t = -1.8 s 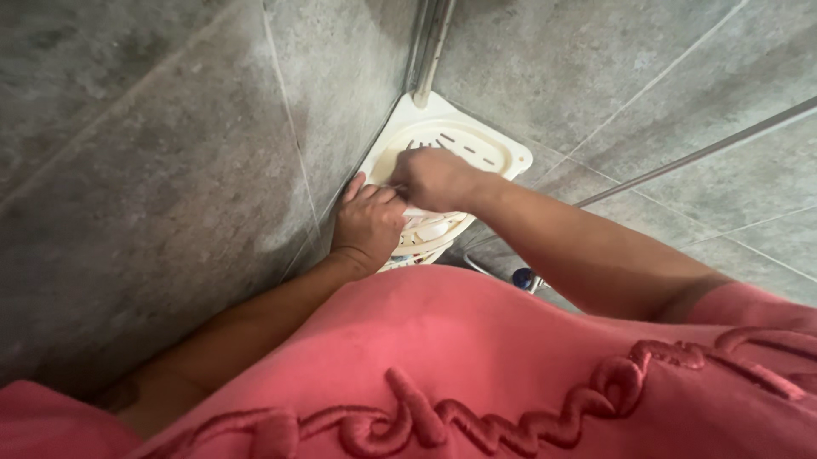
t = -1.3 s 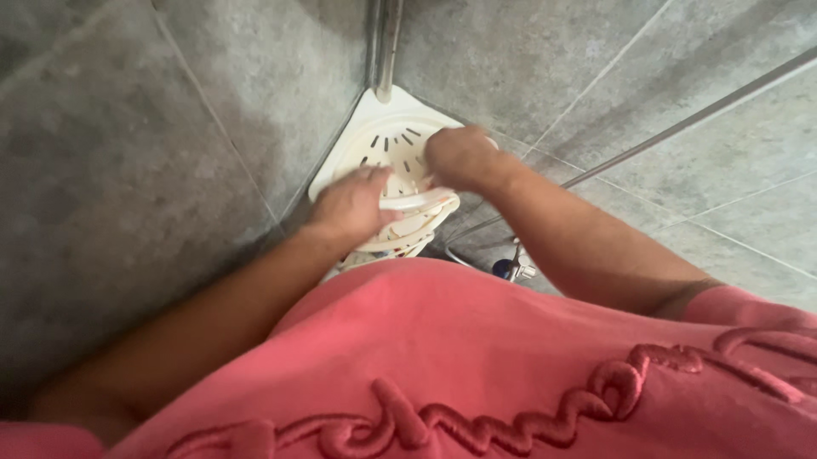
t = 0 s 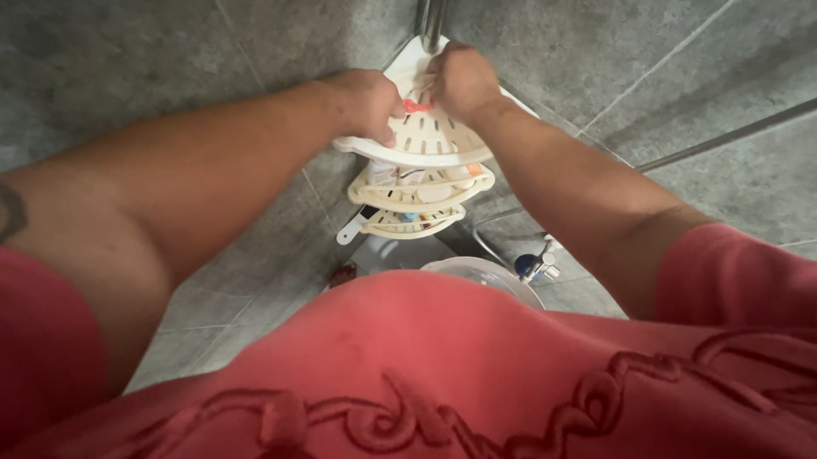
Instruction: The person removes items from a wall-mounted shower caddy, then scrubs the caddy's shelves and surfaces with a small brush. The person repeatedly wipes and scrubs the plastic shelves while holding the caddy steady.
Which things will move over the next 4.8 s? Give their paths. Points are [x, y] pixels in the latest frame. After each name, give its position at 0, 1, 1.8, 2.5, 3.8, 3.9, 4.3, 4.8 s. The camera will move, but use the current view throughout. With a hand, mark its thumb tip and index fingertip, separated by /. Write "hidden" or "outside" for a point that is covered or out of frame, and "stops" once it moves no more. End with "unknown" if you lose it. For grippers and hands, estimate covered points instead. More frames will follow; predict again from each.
small white scrubber with red handle: [425, 92] [463, 112] [422, 143] [489, 135] [447, 59] [449, 71] [425, 59] [397, 70]
left hand: [388, 147]/[400, 111] [352, 157]/[359, 132] [361, 158]/[360, 142] [362, 162]/[363, 141] [383, 172]/[390, 156] [383, 170]/[388, 155] [386, 173]/[392, 153] [389, 171]/[395, 153]
right hand: [424, 93]/[422, 75] [482, 121]/[465, 109] [445, 163]/[429, 147] [513, 144]/[493, 134] [458, 75]/[447, 57] [462, 82]/[448, 68] [438, 79]/[419, 60] [429, 88]/[401, 61]

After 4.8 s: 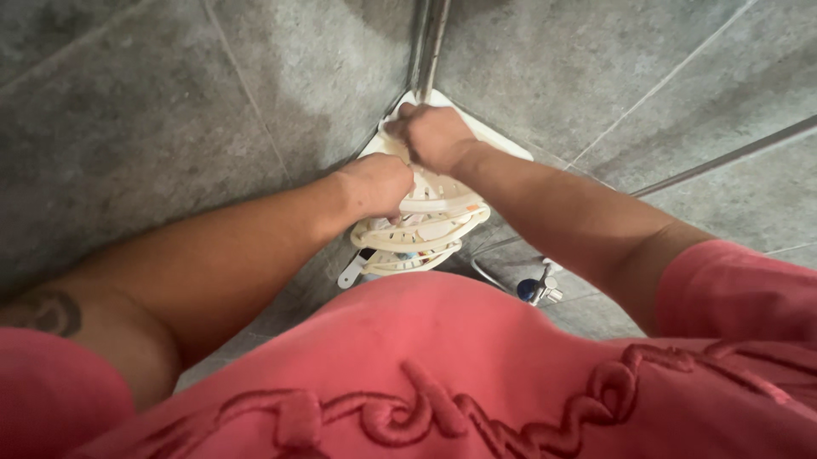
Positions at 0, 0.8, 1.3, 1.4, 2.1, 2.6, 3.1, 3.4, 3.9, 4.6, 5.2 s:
small white scrubber with red handle: [392, 130] [418, 116] [400, 140] [419, 140] [417, 123] [392, 120] [381, 141] [420, 124] [452, 119] [435, 158] outside
left hand: [391, 221]/[395, 203] [390, 220]/[390, 203] [393, 220]/[393, 203] [392, 221]/[394, 199] [392, 223]/[394, 199] [391, 224]/[392, 202] [390, 224]/[389, 202] [389, 223]/[392, 203] [390, 225]/[391, 204] [389, 220]/[387, 193] [547, 33]/[558, 34]
right hand: [422, 143]/[395, 122] [428, 135]/[412, 116] [422, 160]/[398, 139] [429, 165]/[408, 144] [422, 126]/[421, 127] [409, 134]/[394, 115] [406, 155]/[390, 141] [439, 121]/[430, 115] [462, 129]/[448, 116] [443, 174]/[428, 159] outside

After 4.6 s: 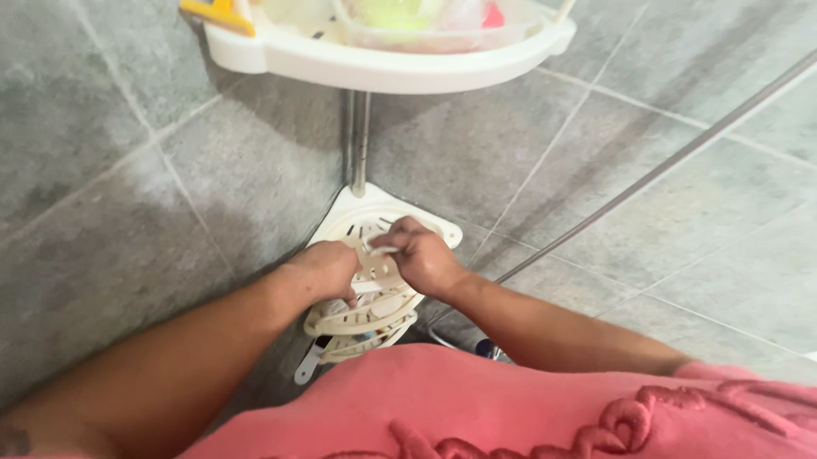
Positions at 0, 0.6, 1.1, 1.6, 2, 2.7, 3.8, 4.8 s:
small white scrubber with red handle: [382, 245] [464, 82] [458, 88] [476, 78] [400, 202] [396, 248] [360, 243] hidden
left hand: [350, 306]/[346, 281] [442, 147]/[452, 145] [404, 80]/[417, 84] [396, 87]/[404, 92] [360, 277]/[361, 261] [347, 277]/[348, 274] [341, 297]/[342, 296] [373, 320]/[391, 310]
right hand: [392, 257]/[376, 246] [481, 78]/[495, 50] [471, 94]/[462, 59] [488, 90]/[486, 54] [420, 204]/[408, 196] [409, 254]/[404, 243] [370, 243]/[361, 238] [343, 283]/[334, 284]

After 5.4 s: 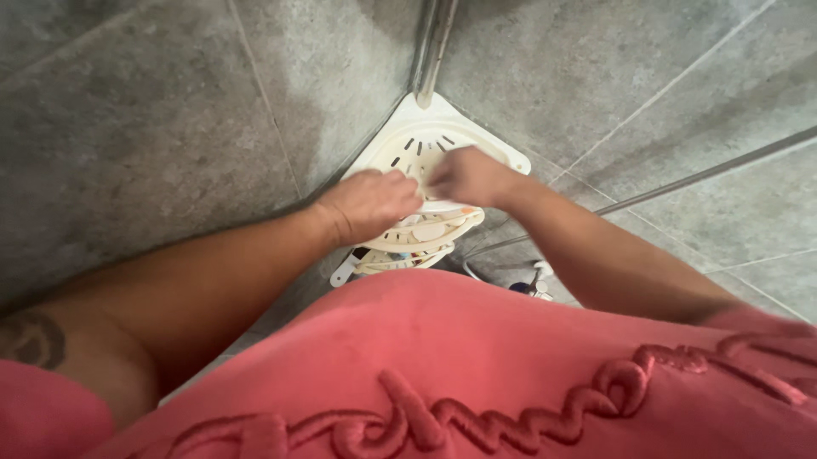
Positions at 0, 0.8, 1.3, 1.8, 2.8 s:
small white scrubber with red handle: [429, 189] [432, 176] [425, 147] [424, 140] [475, 162]
left hand: [396, 214]/[402, 210] [377, 211]/[406, 178] [382, 201]/[407, 177] [380, 201]/[407, 172] [378, 195]/[407, 171]
right hand: [439, 195]/[435, 185] [426, 207]/[422, 178] [434, 182]/[418, 145] [426, 171]/[410, 144] [496, 170]/[496, 170]

